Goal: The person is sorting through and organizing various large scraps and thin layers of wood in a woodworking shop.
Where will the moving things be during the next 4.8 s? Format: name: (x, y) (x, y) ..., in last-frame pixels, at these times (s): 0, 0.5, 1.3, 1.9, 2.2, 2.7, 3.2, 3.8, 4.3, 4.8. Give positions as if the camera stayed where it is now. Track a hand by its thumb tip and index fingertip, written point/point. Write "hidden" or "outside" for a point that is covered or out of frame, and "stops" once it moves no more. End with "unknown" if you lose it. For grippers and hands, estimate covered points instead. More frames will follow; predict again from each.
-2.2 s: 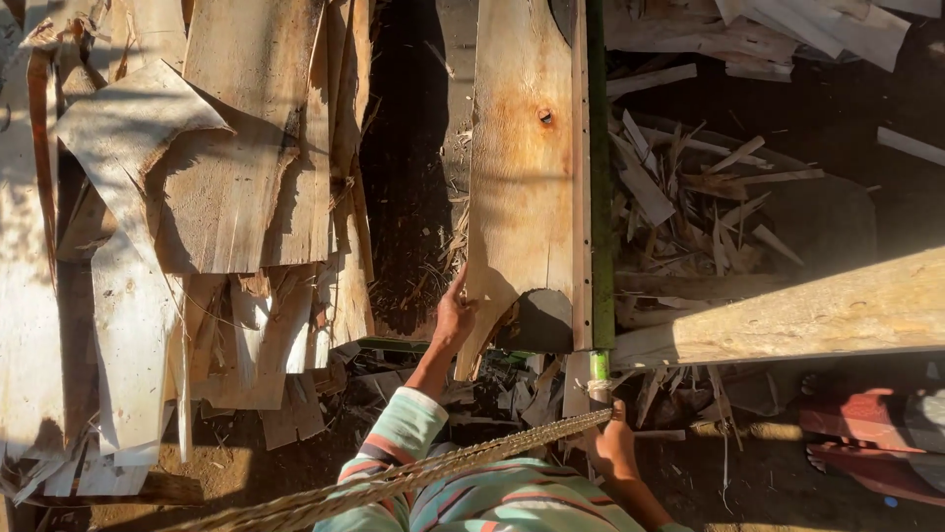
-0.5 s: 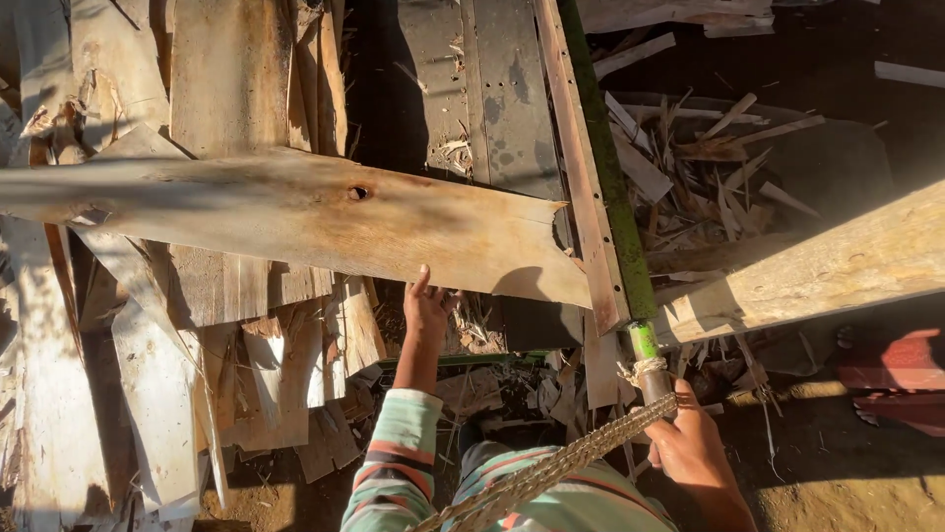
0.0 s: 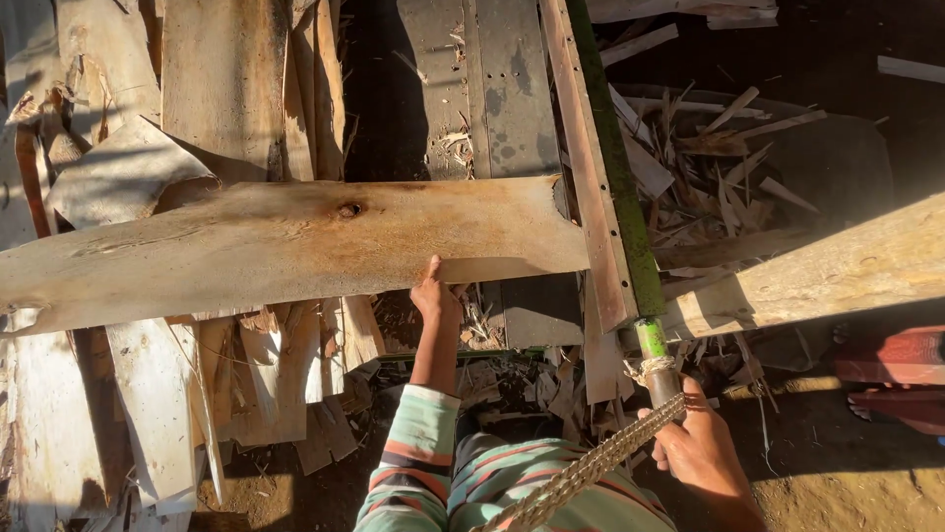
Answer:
long veneer strip with knot holes: (295, 244) (308, 236) (314, 242) (437, 192) (496, 236) (458, 245) (338, 282) (303, 280) (274, 233) (287, 243)
green cutter lever with long blade: (605, 170) (590, 191) (587, 179) (610, 155) (605, 146) (609, 143) (602, 157) (607, 175) (611, 201) (624, 202)
left hand: (435, 255)/(448, 263) (446, 254)/(455, 262) (443, 253)/(450, 260) (445, 287)/(443, 279) (445, 296)/(444, 290) (351, 267)/(374, 262) (409, 326)/(425, 341) (383, 302)/(383, 302) (319, 285)/(318, 276) (336, 289)/(339, 294)
right hand: (638, 406)/(657, 384) (646, 415)/(647, 402) (623, 405)/(635, 387) (633, 395)/(644, 390) (627, 393)/(637, 398) (631, 397)/(645, 389) (632, 397)/(643, 386) (635, 400)/(652, 387) (632, 409)/(645, 394) (655, 413)/(663, 381)

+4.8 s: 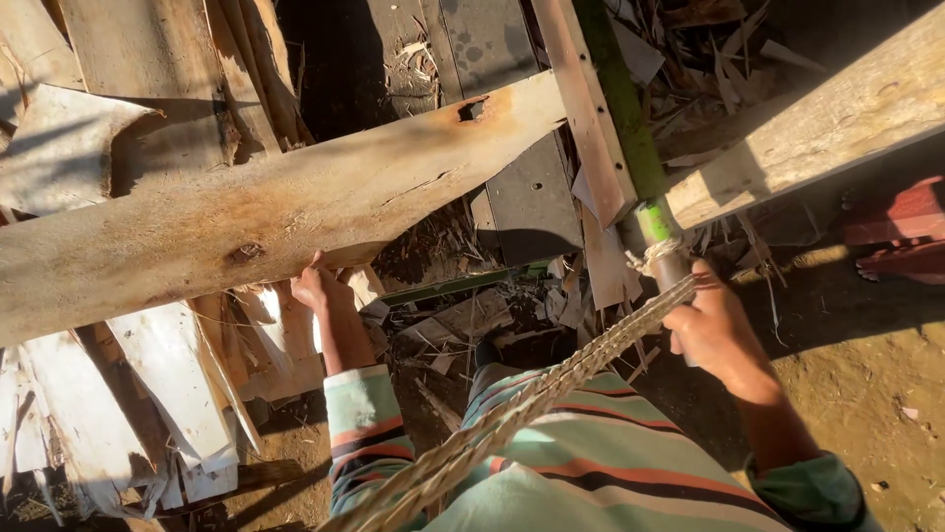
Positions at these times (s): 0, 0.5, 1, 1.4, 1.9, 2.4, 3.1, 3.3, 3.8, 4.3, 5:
long veneer strip with knot holes: (258, 222) (216, 227) (257, 234) (364, 131) (461, 132) (433, 138) (457, 125) (457, 121) (459, 111) (460, 112) (447, 101)
green cutter lever with long blade: (591, 81) (559, 87) (550, 43) (550, 43) (550, 43) (533, 55) (538, 61) (533, 64) (529, 63) (531, 75) (514, 79)
left hand: (321, 260)/(326, 264) (273, 258)/(258, 259) (261, 242)/(272, 239) (401, 82)/(375, 64) (482, 292)/(472, 273) (469, 294)/(445, 260) (478, 270)/(452, 241) (495, 288)/(462, 237) (497, 284)/(462, 238) (497, 288)/(463, 243) (503, 291)/(461, 255)
right hand: (663, 314)/(667, 281) (643, 316)/(641, 301) (596, 346)/(625, 297) (555, 347)/(562, 348) (529, 339)/(524, 336) (665, 297)/(640, 294) (634, 322)/(646, 307) (632, 322)/(644, 313) (634, 320)/(652, 318) (640, 316)/(653, 306) (592, 322)/(599, 306)

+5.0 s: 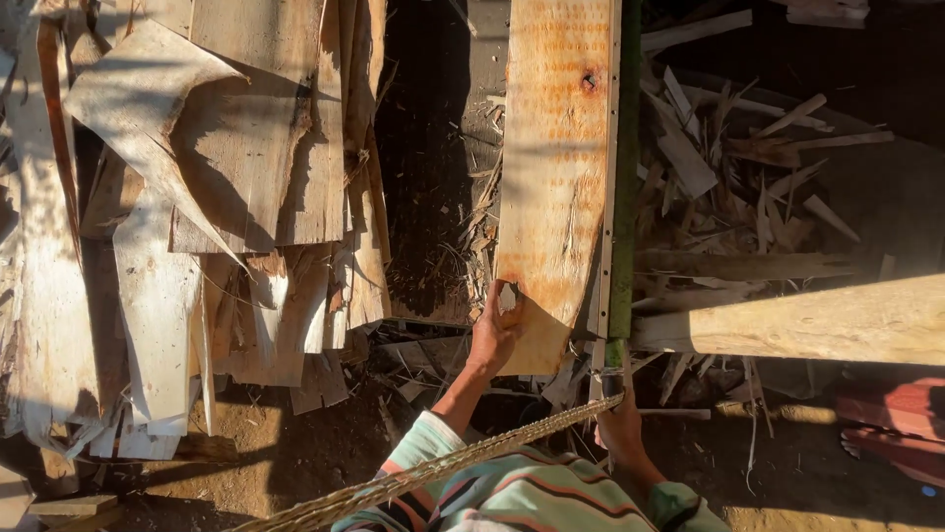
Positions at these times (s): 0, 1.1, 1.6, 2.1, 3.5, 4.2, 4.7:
long veneer strip with knot holes: (554, 160) (552, 191) (547, 192) (253, 176) outside stops
green cutter lever with long blade: (622, 163) (661, 87) stops
left hand: (522, 339)/(495, 290) (506, 264)/(530, 288) (540, 277)/(535, 264) (262, 305)/(254, 276) (612, 452)/(614, 418) (588, 438)/(588, 428) (622, 505)/(618, 514)
right hand: (594, 401)/(606, 387) (569, 406)/(578, 390) unknown

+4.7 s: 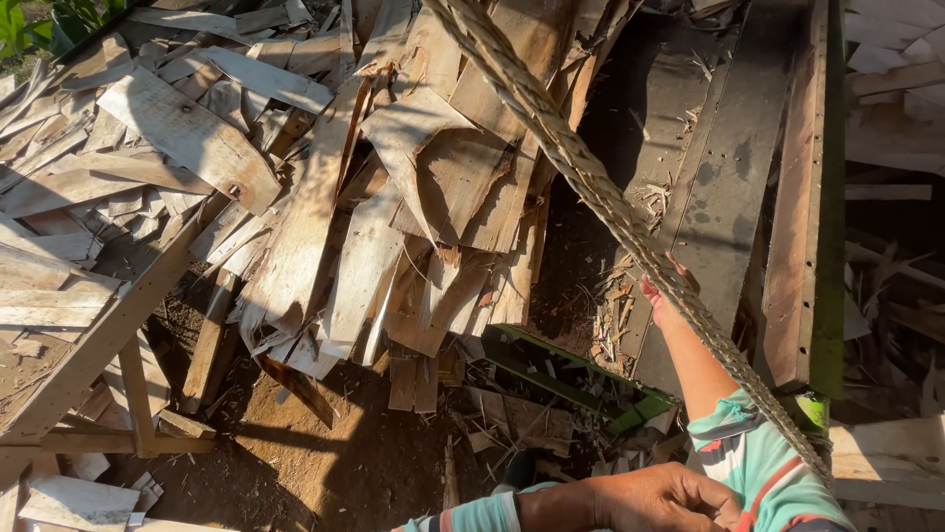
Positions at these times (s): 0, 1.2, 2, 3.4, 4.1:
wide creased veneer sheet with bark edge: (484, 126) (478, 124) (461, 144) (475, 170) (590, 251)
left hand: (716, 526)/outside (436, 234)/(437, 244) (446, 269)/(437, 246) (403, 266)/(413, 275) (482, 338)/(481, 335)
right hand: (655, 261)/(648, 269) (492, 250)/(503, 254) (494, 272)/(513, 264) (589, 295)/(608, 293) (690, 404)/(704, 400)

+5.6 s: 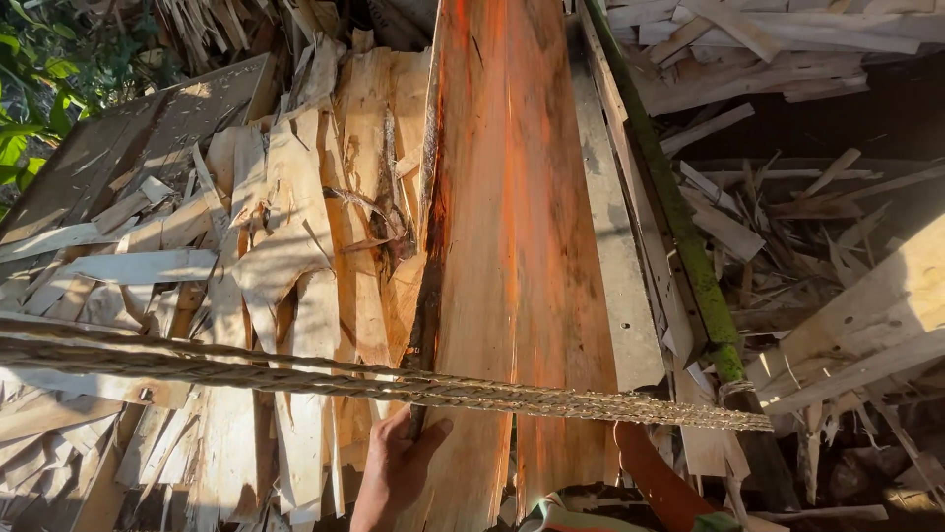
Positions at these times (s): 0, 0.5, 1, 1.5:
wide creased veneer sheet with bark edge: (514, 251) (474, 245) (532, 281) (528, 283)
left hand: (438, 426)/(438, 412) (399, 429)/(398, 420) (428, 409)/(429, 405) (457, 443)/(449, 439)
right hand: (593, 424)/(608, 421) (608, 405)/(608, 394) (644, 439)/(658, 434) (649, 463)/(674, 451)

